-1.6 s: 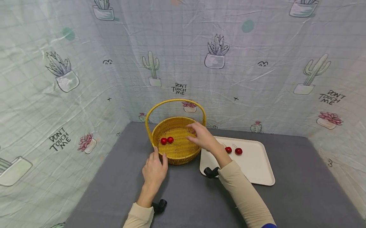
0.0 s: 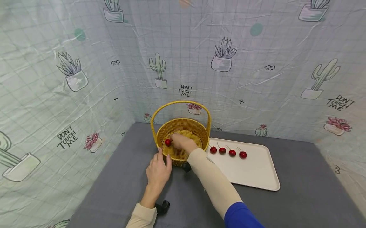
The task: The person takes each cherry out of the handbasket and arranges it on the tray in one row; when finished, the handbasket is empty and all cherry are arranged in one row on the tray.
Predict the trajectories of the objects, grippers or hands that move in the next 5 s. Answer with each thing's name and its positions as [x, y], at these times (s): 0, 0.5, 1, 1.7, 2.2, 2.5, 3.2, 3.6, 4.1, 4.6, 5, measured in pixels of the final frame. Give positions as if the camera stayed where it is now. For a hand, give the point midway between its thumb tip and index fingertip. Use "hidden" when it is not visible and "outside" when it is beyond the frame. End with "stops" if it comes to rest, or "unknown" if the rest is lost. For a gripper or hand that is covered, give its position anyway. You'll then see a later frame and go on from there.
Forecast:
red cherry: hidden [176, 140] [178, 141] [177, 140] [177, 135] [181, 135] [210, 138] [233, 142] [249, 148] [255, 154] [254, 156]
right hand: [170, 143] [173, 142] [176, 142] [175, 141] [175, 136] [178, 135] [208, 139] [230, 142] [248, 149] [253, 154] [253, 157]

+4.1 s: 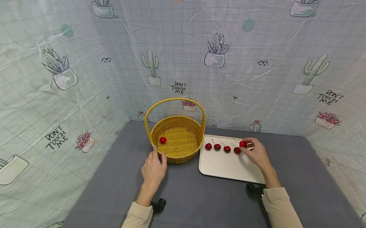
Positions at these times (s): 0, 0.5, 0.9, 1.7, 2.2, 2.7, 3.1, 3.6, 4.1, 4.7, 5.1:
red cherry: [243, 144] [248, 150] stops
right hand: [242, 145] [247, 150] [247, 153] [248, 150] [243, 137] [221, 127] [200, 124] [181, 120] [167, 119] [161, 128] [160, 132]

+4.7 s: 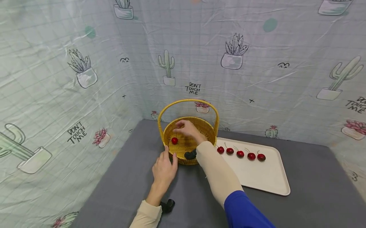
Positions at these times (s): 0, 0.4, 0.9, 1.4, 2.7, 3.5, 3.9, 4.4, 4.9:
red cherry: [174, 141] [174, 141] [174, 141] [174, 140] [176, 129] [198, 129] [219, 137] [242, 144] [266, 151]
right hand: [173, 128] [172, 132] [173, 139] [173, 141] [174, 129] [196, 129] [216, 137] [240, 145] [265, 151]

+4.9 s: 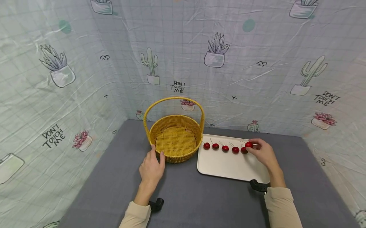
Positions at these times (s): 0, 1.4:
red cherry: [249, 145] [253, 153]
right hand: [247, 145] [254, 153]

